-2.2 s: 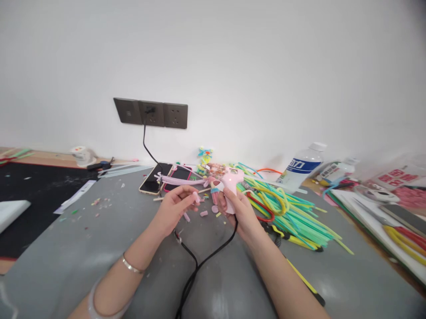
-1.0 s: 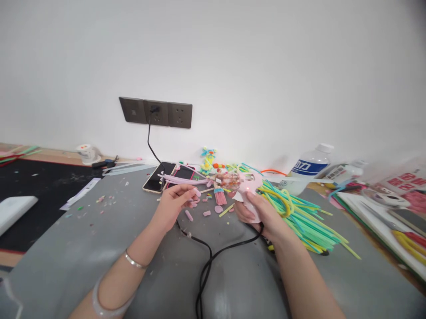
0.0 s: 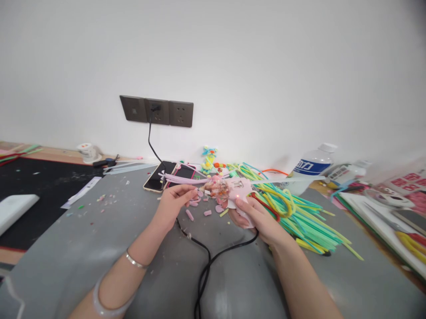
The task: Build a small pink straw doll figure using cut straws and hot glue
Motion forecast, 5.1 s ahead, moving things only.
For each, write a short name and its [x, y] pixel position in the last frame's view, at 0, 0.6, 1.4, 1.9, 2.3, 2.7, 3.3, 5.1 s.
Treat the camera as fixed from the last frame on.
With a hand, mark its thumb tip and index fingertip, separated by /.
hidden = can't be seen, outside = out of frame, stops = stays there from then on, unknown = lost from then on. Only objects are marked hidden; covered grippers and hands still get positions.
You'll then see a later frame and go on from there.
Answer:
pink hot glue gun: [238, 192] [238, 192] [240, 191] [238, 192] [239, 192] [239, 192] [244, 189] [99, 172]
right hand: [235, 197]/[243, 222] [235, 197]/[238, 220] [237, 196]/[247, 223] [236, 198]/[244, 222] [236, 197]/[247, 224] [237, 198]/[247, 224] [241, 196]/[248, 223] [103, 175]/[122, 160]

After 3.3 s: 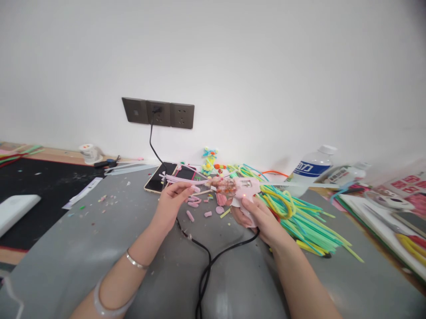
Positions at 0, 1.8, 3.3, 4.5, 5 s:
pink hot glue gun: [244, 191] [103, 173] [105, 225] stops
short pink straw piece (doll base): [196, 189] [198, 195] [188, 188] [207, 203] [207, 204]
left hand: [195, 188]/[193, 187] [199, 191]/[198, 192] [190, 184]/[187, 183] [206, 201]/[206, 201] [208, 204]/[208, 204]
right hand: [242, 198]/[248, 224] [106, 176]/[125, 161] [194, 199]/[186, 199] [218, 201]/[218, 200] [212, 204]/[214, 205]

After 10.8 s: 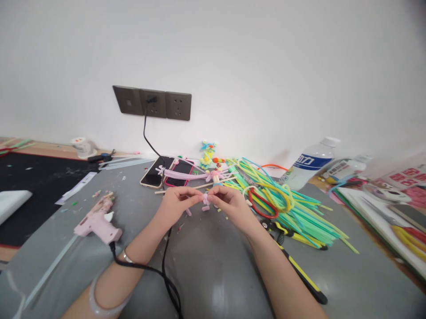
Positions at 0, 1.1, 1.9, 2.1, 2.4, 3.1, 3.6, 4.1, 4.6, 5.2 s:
pink hot glue gun: [97, 222] [97, 222] [97, 222] [97, 222] [97, 222] [94, 219] [94, 211] [199, 145] [245, 190] [242, 194]
short pink straw piece (doll base): [204, 198] [205, 198] [205, 199] [205, 199] [202, 192] [201, 189] [202, 190] [198, 189] [193, 187] [195, 194]
short pink straw piece: [207, 198] [207, 199] [207, 199] [207, 199] [205, 193] [204, 190] [205, 191] [201, 190] [196, 189] [198, 194]
left hand: [203, 198]/[203, 198] [204, 197]/[203, 198] [204, 197]/[203, 198] [204, 197]/[203, 199] [201, 191]/[199, 194] [200, 188]/[196, 189] [201, 189]/[198, 191] [194, 174]/[196, 170] [192, 186]/[185, 190] [194, 189]/[188, 192]
right hand: [207, 196]/[209, 201] [206, 195]/[208, 201] [208, 195]/[209, 202] [208, 195]/[209, 201] [222, 182]/[220, 184] [96, 243]/[110, 222] [99, 227]/[110, 210] [212, 163]/[203, 178] [254, 196]/[260, 232] [247, 202]/[234, 223]

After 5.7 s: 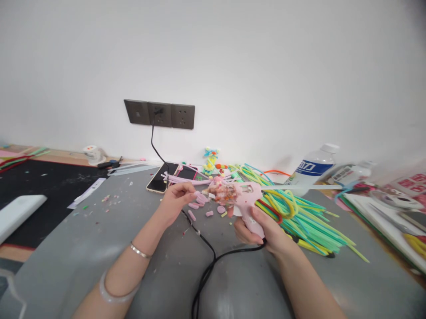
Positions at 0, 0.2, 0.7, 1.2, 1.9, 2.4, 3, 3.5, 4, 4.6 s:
pink hot glue gun: [245, 198] [245, 199] [246, 198] [247, 198] [247, 199] [262, 185] [108, 187] [108, 215] [114, 216] [114, 216]
short pink straw piece (doll base): [200, 198] [199, 197] [198, 195] [197, 194] [195, 193] [195, 187] [203, 196] [202, 189] [195, 184] [201, 198]
short pink straw piece: [202, 198] [202, 197] [201, 196] [199, 195] [198, 194] [198, 187] [206, 196] [204, 190] [199, 184] [204, 198]
short pink straw piece: [192, 215] [192, 215] [192, 215] [192, 215] [192, 215] [192, 215] [192, 215] [192, 215] [192, 215] [217, 193]
left hand: [198, 194]/[192, 197] [198, 194]/[192, 197] [197, 193]/[190, 195] [193, 192]/[188, 195] [192, 190]/[186, 194] [192, 186]/[189, 186] [204, 194]/[200, 193] [200, 189]/[199, 190] [193, 183]/[191, 184] [200, 194]/[195, 196]
right hand: [249, 207]/[234, 221] [249, 207]/[234, 220] [249, 208]/[230, 217] [251, 207]/[231, 218] [251, 210]/[234, 221] [268, 189]/[241, 203] [104, 203]/[122, 186] [122, 228]/[120, 212] [196, 217]/[195, 216] [215, 196]/[214, 195]

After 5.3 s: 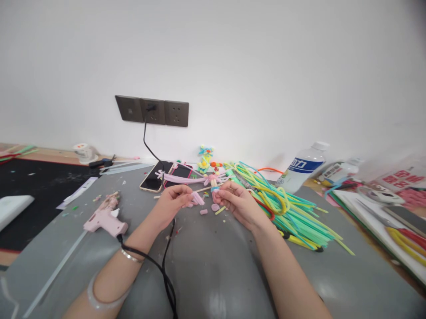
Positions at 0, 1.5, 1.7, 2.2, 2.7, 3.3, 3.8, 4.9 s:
short pink straw piece (doll base): [196, 198] [199, 202] [202, 208] [203, 212] [203, 213] [204, 215] stops
short pink straw piece: [200, 199] [202, 203] [205, 209] [206, 213] [207, 214] [207, 217] stops
short pink straw piece: [216, 192] [216, 202] [214, 209] [213, 213] [212, 217] [211, 218] stops
left hand: [196, 195]/[192, 198] [199, 198]/[193, 202] [202, 205]/[197, 209] [204, 210]/[201, 213] [204, 210]/[201, 214] [205, 212]/[202, 218] stops
right hand: [218, 192]/[221, 193] [216, 195]/[215, 196] [212, 204]/[212, 204] [210, 208]/[212, 207] [210, 212]/[212, 213] [210, 213]/[211, 214] stops

